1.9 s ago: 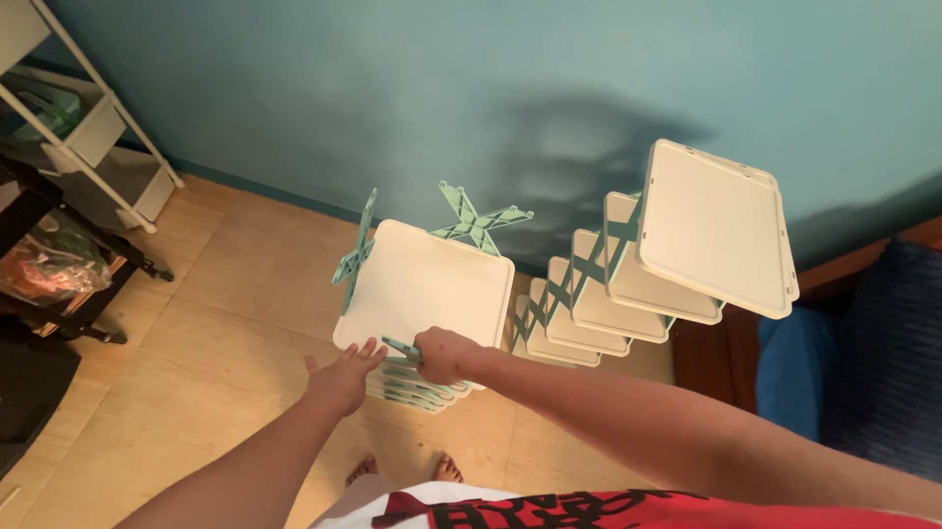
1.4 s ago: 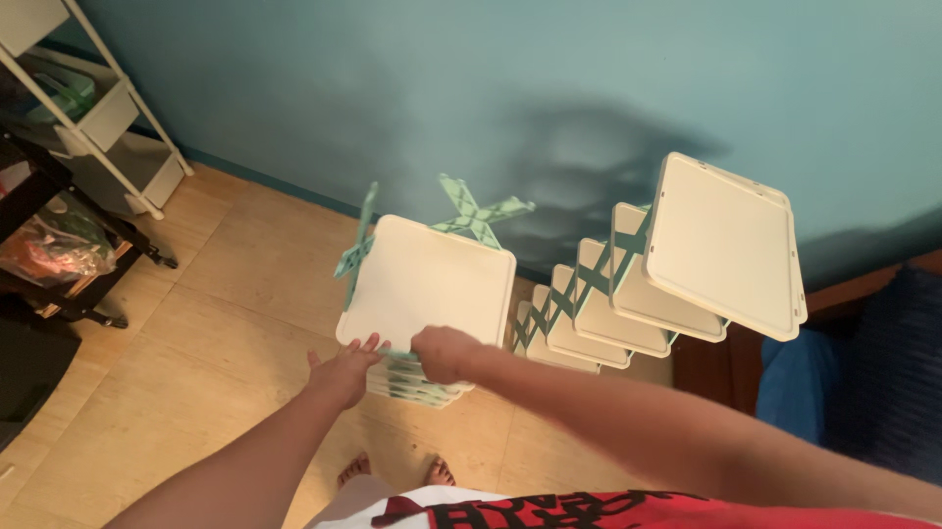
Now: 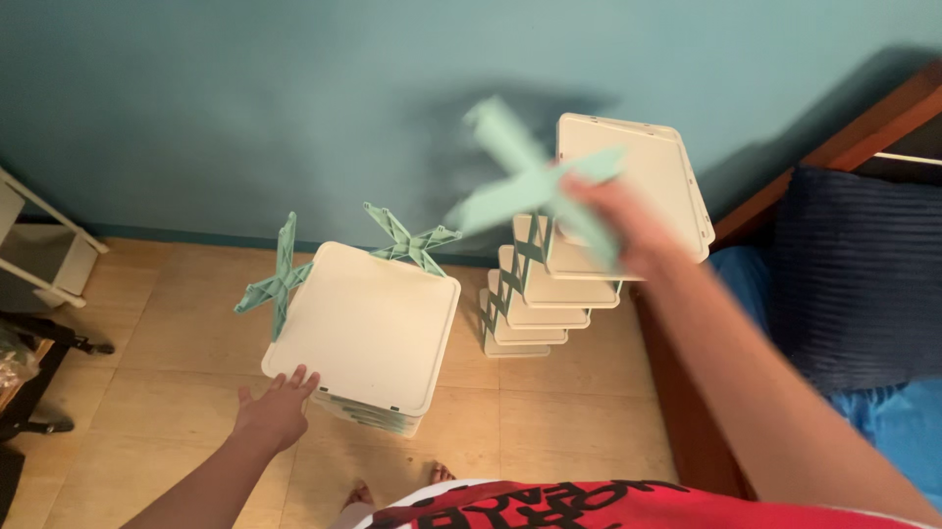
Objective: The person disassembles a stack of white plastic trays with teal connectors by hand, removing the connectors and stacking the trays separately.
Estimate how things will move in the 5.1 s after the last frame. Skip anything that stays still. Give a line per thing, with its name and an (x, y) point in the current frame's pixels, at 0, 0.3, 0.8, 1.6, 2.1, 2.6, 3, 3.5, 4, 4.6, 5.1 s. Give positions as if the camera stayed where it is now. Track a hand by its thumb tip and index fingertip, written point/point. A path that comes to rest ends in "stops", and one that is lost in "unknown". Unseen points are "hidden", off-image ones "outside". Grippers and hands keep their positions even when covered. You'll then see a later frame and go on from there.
shorter white tray rack with teal supports: (365, 335) (366, 336) (361, 340) (351, 316) (352, 306) (355, 305) (346, 300) (352, 302) (350, 300) (356, 316) (356, 316)
teal X-shaped connector: (539, 187) (648, 154) (645, 201) (632, 192) stops
teal X-shaped connector: (408, 244) (408, 244) (408, 244) (394, 235) (400, 225) (409, 230) (411, 227) (399, 239) (459, 122) (431, 258) (427, 248)
left hand: (285, 415)/(315, 375) (302, 405)/(308, 366) (292, 380)/(289, 362) (362, 333)/(380, 277) (356, 340)/(383, 272) (355, 340)/(385, 273) (351, 338)/(380, 269) (352, 338)/(384, 273) (353, 337)/(381, 272) (407, 285)/(416, 277) (397, 282)/(407, 281)
right hand: (572, 184)/(557, 177) (663, 153)/(675, 158) (657, 182)/(685, 192) (386, 247)/(401, 242) (383, 226)/(395, 227) (395, 232)/(399, 233) (401, 228)/(404, 227) (393, 244)/(398, 232) (446, 121)/(445, 125) (446, 286)/(434, 231) (475, 271)/(469, 265)

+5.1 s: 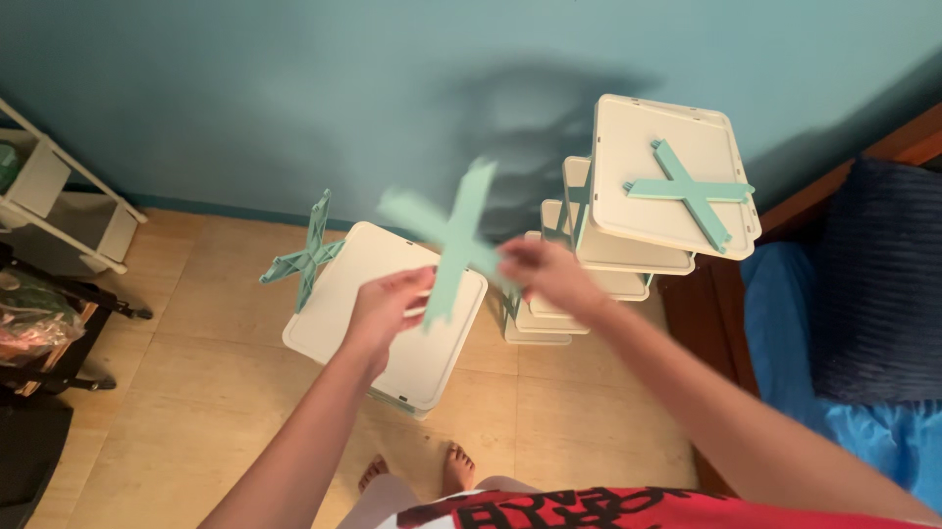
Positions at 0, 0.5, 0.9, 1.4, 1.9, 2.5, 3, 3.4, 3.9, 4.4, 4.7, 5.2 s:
shorter white tray rack with teal supports: (383, 317) (383, 317) (377, 310) (374, 314) (376, 304) (363, 299) (380, 307) (375, 305) (384, 318) (381, 325) (381, 325) (368, 323)
teal X-shaped connector: (458, 240) (698, 165) (685, 166) stops
teal X-shaped connector: (311, 256) (311, 256) (303, 251) (352, 226) (407, 218) (415, 218) (426, 223) (463, 73) (639, 132) (483, 267) (585, 150) (675, 150)
left hand: (427, 275)/(437, 274) (301, 270)/(298, 265) (282, 265)/(285, 250) (323, 222)/(338, 213) (384, 331)/(374, 276) (358, 332)/(380, 253) (372, 344)/(394, 265) (364, 340)/(389, 262) (367, 363)/(367, 320) (342, 383)/(344, 337) (333, 385)/(310, 347) (341, 377)/(323, 391)
right hand: (508, 268)/(502, 260) (707, 194)/(723, 195) (525, 189)/(521, 178) (375, 214)/(355, 167) (400, 232)/(408, 217) (396, 214)/(405, 221) (407, 225)/(415, 222) (451, 40)/(446, 92) (641, 175)/(650, 111) (512, 301)/(488, 221) (599, 197)/(607, 155) (670, 175)/(720, 157)

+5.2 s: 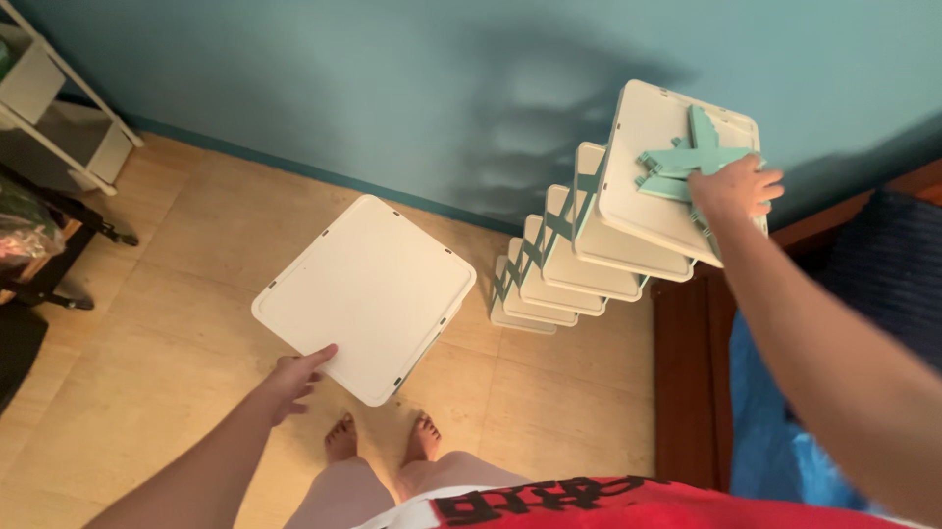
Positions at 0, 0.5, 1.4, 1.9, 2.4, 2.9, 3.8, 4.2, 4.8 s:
shorter white tray rack with teal supports: (367, 298) (368, 303) (392, 300) (419, 280) (421, 298) (391, 283) (379, 285) (395, 265) (388, 298)
teal X-shaped connector: (708, 156) (731, 177) stops
left hand: (334, 351)/(313, 363) (330, 309)/(341, 313) (230, 167)/(262, 168) (326, 174)/(343, 178) (358, 175)/(300, 62) (349, 144)/(359, 68) (352, 100)/(292, 26) (389, 31)/outside (405, 176)/(378, 115)
right hand: (697, 181)/(752, 168) (477, 256)/(476, 264) (401, 213)/(398, 214) (393, 155)/(408, 174) (383, 210)/(394, 213) (347, 170)/(365, 185) (413, 116)/(530, 34) (387, 93)/(435, 55) (417, 146)/(421, 183)

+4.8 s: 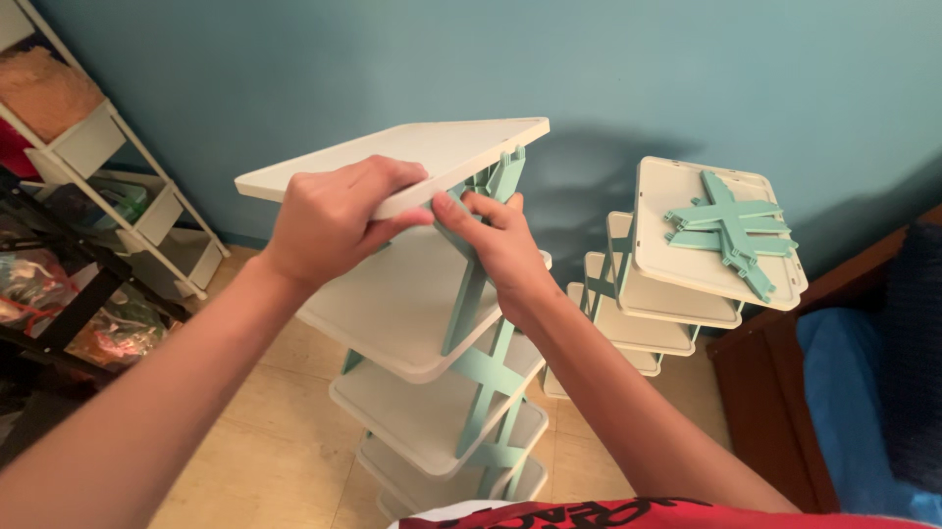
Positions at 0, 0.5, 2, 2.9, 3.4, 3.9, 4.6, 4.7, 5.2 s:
shorter white tray rack with teal supports: (424, 323) (413, 313) (434, 349) (421, 323) (454, 295) (446, 297) (437, 343) (426, 352) (422, 387)
left hand: (433, 218)/(412, 178) (440, 179)/(398, 146) (472, 131)/(450, 174) (394, 66)/(372, 63) (444, 179)/(408, 119) (365, 17)/(323, 18) (391, 254)/(396, 236) (392, 294)/(402, 275) (393, 425)/(403, 417)
right hand: (442, 198)/(447, 228) (452, 164)/(456, 209) (354, 387)/(396, 350) (439, 298)/(441, 270) (465, 154)/(465, 180) (491, 141)/(496, 179) (461, 334)/(480, 298) (457, 357)/(474, 325) (469, 474)/(455, 441)

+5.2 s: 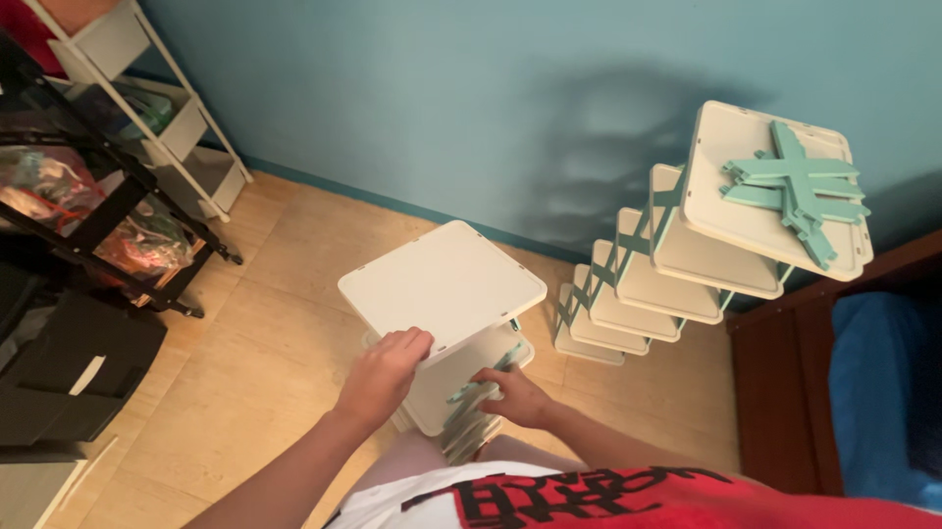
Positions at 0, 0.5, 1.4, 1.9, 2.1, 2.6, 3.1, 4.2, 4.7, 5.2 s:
shorter white tray rack with teal supports: (442, 326) (427, 325) (436, 301) (439, 284) (433, 281) (429, 286) (472, 291) (501, 262) (480, 237) (473, 231)
left hand: (413, 359)/(424, 351) (388, 365)/(413, 345) (420, 292)/(417, 301) (458, 262)/(465, 274) (451, 271)/(458, 273) (416, 257)/(428, 253) (405, 239)/(411, 246) (409, 85)/(465, 56) (369, 63)/(436, 24) (449, 30)/outside
right hand: (481, 414)/(469, 382) (509, 266)/(508, 267) (510, 283)/(491, 290) (504, 279)/(493, 284) (497, 284)/(489, 294) (481, 302)/(510, 275) (490, 310)/(492, 293) (504, 126)/(496, 154) (493, 94)/(508, 147) (501, 53)/(480, 127)

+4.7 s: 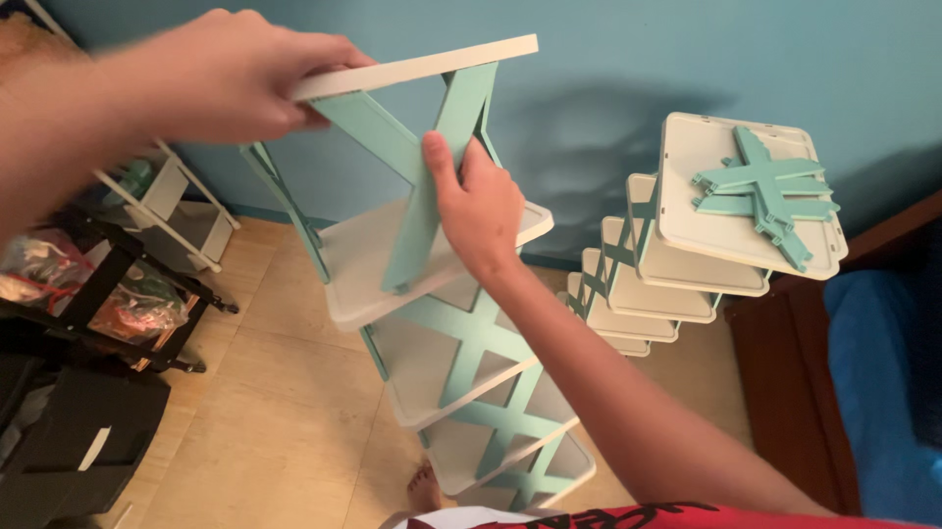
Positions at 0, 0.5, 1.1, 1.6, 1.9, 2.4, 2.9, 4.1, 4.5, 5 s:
shorter white tray rack with teal supports: (439, 279) (426, 277) (406, 283) (367, 315) (382, 366) (402, 402) (410, 393) (411, 366) (413, 332) (417, 316)
left hand: (300, 126)/(363, 78) (372, 85)/(390, 47) (322, 76)/(335, 38) (410, 193)/(401, 131) (440, 234)/(423, 238) (437, 262)/(430, 275) (433, 265)/(423, 274) (446, 292)/(438, 280) (435, 297)/(415, 278) (425, 370)/(447, 388)
right hand: (429, 139)/(457, 183) (424, 103)/(422, 171) (376, 83)/(396, 162) (430, 205)/(417, 250) (431, 267)/(437, 314) (444, 291)/(429, 326) (443, 286)/(440, 323) (459, 338)/(446, 351) (470, 310)/(452, 318) (479, 305)/(456, 309)

